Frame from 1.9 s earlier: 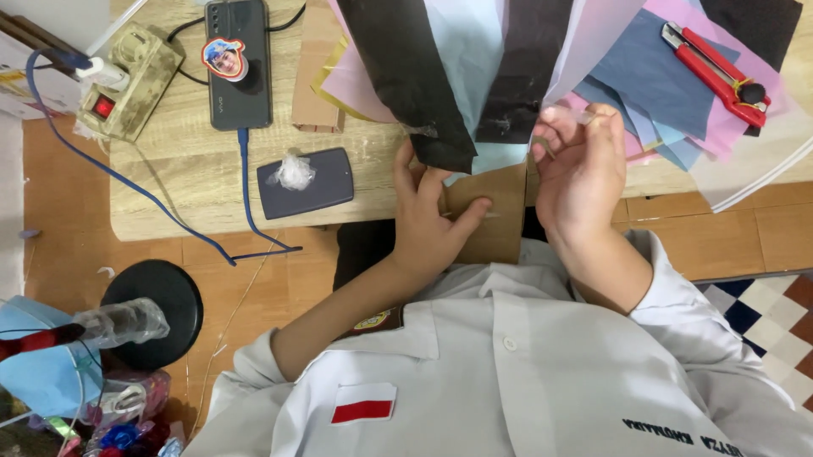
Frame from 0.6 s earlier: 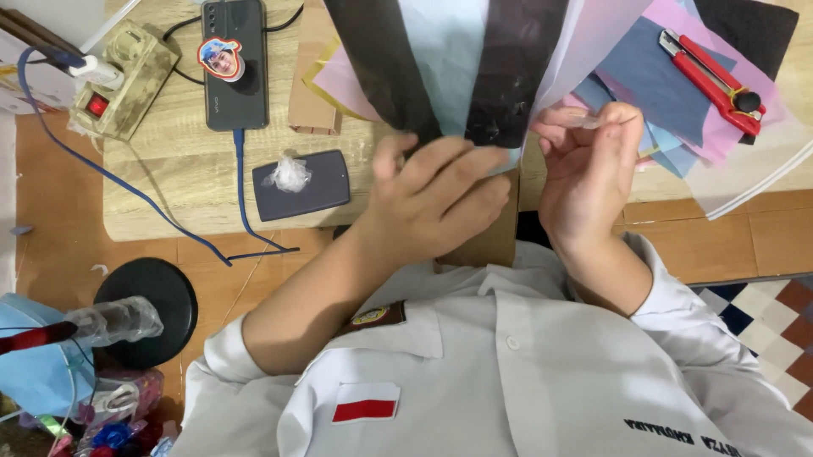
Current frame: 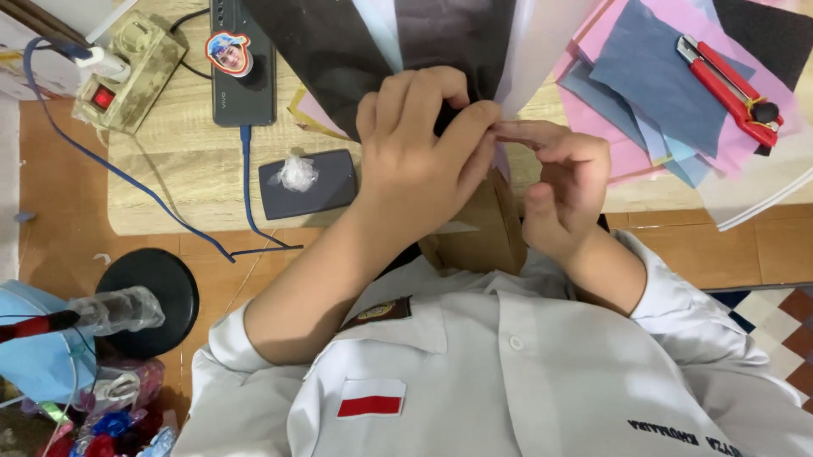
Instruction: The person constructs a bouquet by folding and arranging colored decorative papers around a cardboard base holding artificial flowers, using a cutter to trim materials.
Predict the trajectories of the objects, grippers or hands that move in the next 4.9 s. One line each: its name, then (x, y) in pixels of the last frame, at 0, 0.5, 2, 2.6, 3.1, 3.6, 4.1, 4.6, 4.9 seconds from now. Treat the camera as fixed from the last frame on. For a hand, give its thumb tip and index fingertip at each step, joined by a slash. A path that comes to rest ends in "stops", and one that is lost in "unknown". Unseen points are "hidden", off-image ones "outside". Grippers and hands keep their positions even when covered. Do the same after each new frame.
flower bouquet on cardboard base: (445, 114) (424, 108) (409, 106) (429, 99) (439, 97) (441, 109) (444, 115) (449, 118) (443, 111)
translucent lilac wrapping sheet: (536, 51) (485, 57) (473, 57) (508, 48) (505, 48) (503, 48) (511, 32) (519, 40) (519, 37)
clear tape strip: (498, 129) (463, 121) hidden (452, 64) (447, 69) (437, 69) (452, 76) (442, 89) (424, 95)
left hand: (472, 116)/(485, 115) (439, 118)/(448, 116) (398, 104)/(416, 97) (420, 88)/(396, 110) (430, 63)/(430, 73) (427, 76)/(409, 50) (435, 97)/(433, 83) (472, 109)/(409, 73) (440, 125)/(391, 70)
right hand: (541, 189)/(546, 158) (475, 140)/(487, 119) (520, 86)/(511, 58) (528, 97)/(509, 90) (526, 97)/(508, 94) (529, 94)/(517, 96) (533, 98)/(521, 101) (538, 108)/(529, 109) (559, 106)/(556, 109)

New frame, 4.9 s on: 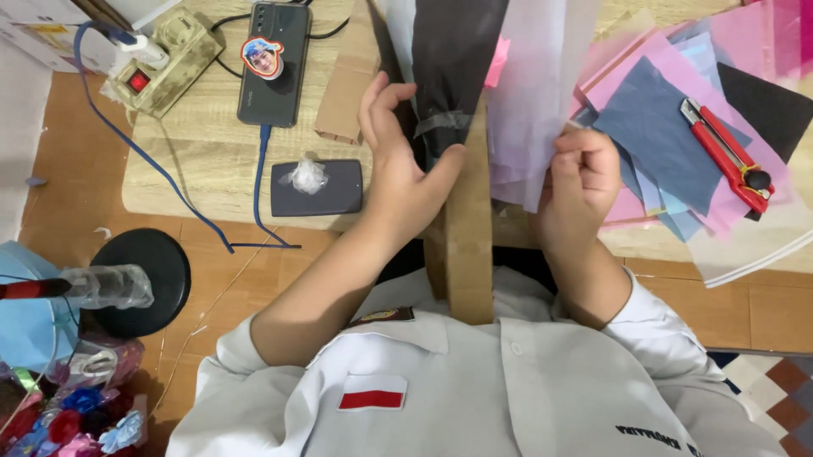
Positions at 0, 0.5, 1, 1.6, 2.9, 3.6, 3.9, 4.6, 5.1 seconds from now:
flower bouquet on cardboard base: (457, 140) (436, 142) (424, 146) (437, 150) (449, 144) (397, 163) stops
translucent lilac wrapping sheet: (536, 83) (508, 91) (471, 95) (379, 89) (346, 107) (456, 149) (459, 175) (516, 203) (498, 215)
left hand: (453, 152)/(414, 97) (387, 159)/(435, 136) (406, 155)/(414, 135) (381, 153)/(386, 144) (353, 177)/(355, 143) (422, 213)/(435, 184) (422, 216)/(441, 198) (465, 294)/(451, 301) (453, 282)/(449, 287)
right hand: (566, 150)/(563, 152) (555, 151)/(552, 143) (508, 163)/(496, 156) (445, 195)/(452, 171) (451, 180)/(433, 164) (506, 237)/(517, 198) (533, 233)/(491, 202) (523, 242)/(518, 219) (505, 256)/(503, 224)

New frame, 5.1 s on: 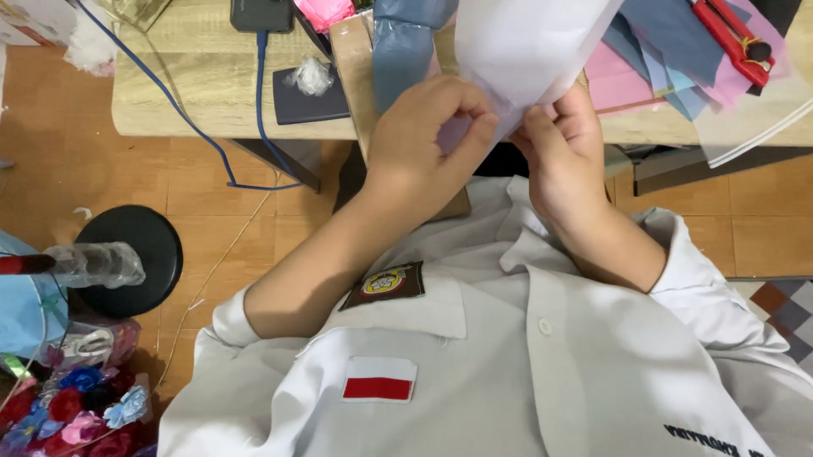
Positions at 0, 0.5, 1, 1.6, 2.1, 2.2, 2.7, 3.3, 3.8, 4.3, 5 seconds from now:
translucent lilac wrapping sheet: (527, 44) (510, 62) (501, 76) (523, 77) (551, 64) (551, 61) (584, 6) outside outside outside outside
clear tape strip: (503, 108) (507, 109) (494, 112) (447, 82) (301, 54) (292, 55) (227, 61) (269, 55) (288, 68) hidden hidden
left hand: (486, 115)/(482, 124) (490, 116)/(494, 121) (472, 107)/(471, 116) (385, 64)/(387, 73) (263, 35)/(277, 44) (251, 43)/(263, 62) (185, 67)/(199, 74) (260, 63)/(256, 42) (290, 69)/(290, 56) (310, 116)/(291, 69) (305, 97)/(287, 57)
right hand: (531, 104)/(526, 75) (527, 125)/(526, 89) (519, 121)/(509, 99) (531, 112)/(524, 92) (569, 84)/(566, 72) (573, 79)/(571, 71) (613, 19)/outside (576, 46)/(584, 35) (567, 65)/(575, 53) stops

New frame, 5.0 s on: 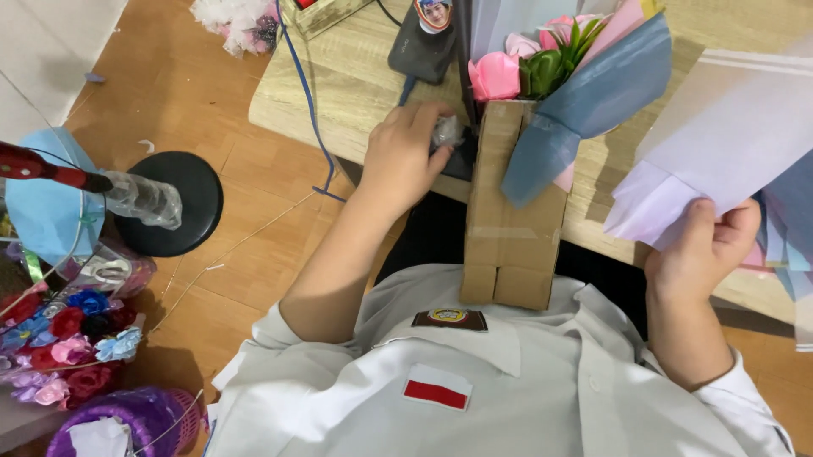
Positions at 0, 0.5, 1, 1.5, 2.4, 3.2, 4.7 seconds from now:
flower bouquet on cardboard base: (531, 121) (531, 121) (531, 121) (531, 121) (531, 121) (609, 138) (657, 182)
translucent lilac wrapping sheet: (722, 137) (704, 135) (692, 140) (693, 138) (723, 153) (753, 182) (762, 244)
left hand: (444, 151)/(446, 115) (446, 145)/(440, 116) (443, 129)/(416, 86) (469, 167)/(436, 129) (494, 148)/(487, 144) (601, 200)/(601, 178) (669, 275)/(683, 263)
right hand: (705, 206)/(717, 207) (702, 204)/(715, 207) (701, 206)/(717, 198) (694, 209)/(707, 206) (712, 212)/(720, 207) (738, 233)/(712, 241) (790, 325)/outside

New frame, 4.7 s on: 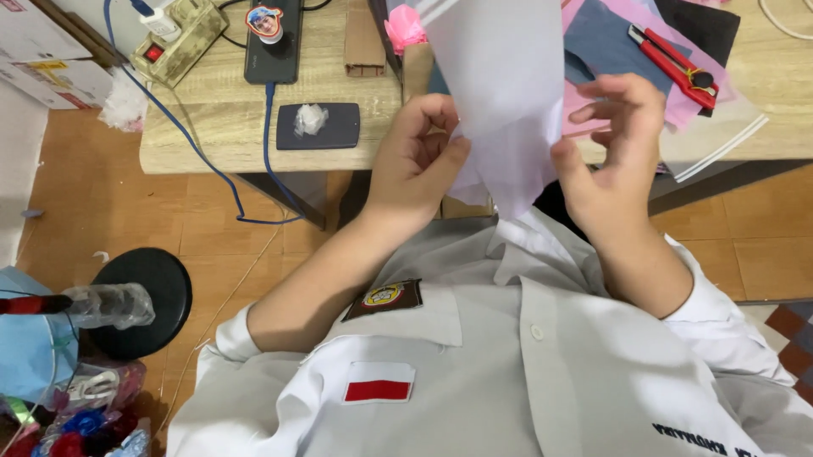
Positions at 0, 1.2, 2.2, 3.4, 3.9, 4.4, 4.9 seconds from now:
translucent lilac wrapping sheet: (502, 83) (478, 83) (498, 100) (478, 60) (492, 48) (515, 61) (510, 67)
left hand: (462, 139)/(462, 124) (447, 150)/(443, 125) (471, 149)/(468, 184) (467, 127)/(475, 139) (489, 106)/(497, 126) (517, 159)/(511, 154) (513, 151)/(513, 147)
right hand: (558, 137)/(607, 85) (547, 143)/(549, 160) (495, 195)/(502, 199) (517, 167)/(519, 165) (528, 151)/(538, 163) (541, 143)/(545, 154) (520, 169)/(526, 163)

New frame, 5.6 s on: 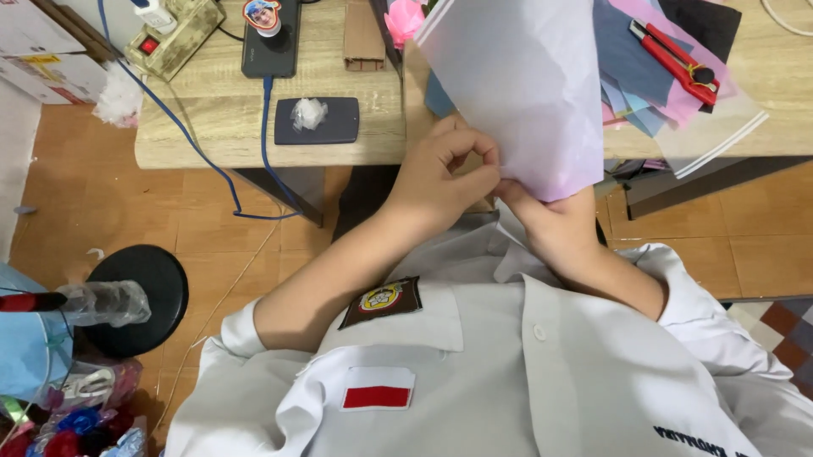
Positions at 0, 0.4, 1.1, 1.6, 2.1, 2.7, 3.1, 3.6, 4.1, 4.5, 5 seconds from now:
translucent lilac wrapping sheet: (521, 83) (505, 78) (495, 82) (467, 76) (456, 95) (465, 64) (452, 73) (453, 75) (454, 75) (459, 77) (462, 77)
left hand: (490, 173)/(492, 175) (491, 166)/(502, 168) (483, 158)/(491, 157) (435, 134)/(442, 138) (317, 108)/(318, 110) (287, 104)/(290, 100) (299, 113)/(303, 106) (281, 110)/(287, 93) (295, 110)/(295, 103) (296, 116)/(295, 108) (297, 105)/(296, 108)
right hand: (496, 185)/(513, 149) (494, 183)/(502, 159) (488, 175)/(486, 171) (486, 167)/(482, 167) (512, 154)/(509, 156) (520, 127)/(517, 137) (503, 125)/(503, 135) (504, 130)/(502, 139) (498, 131)/(498, 143) (499, 135)/(495, 144) (500, 144)/(502, 160)

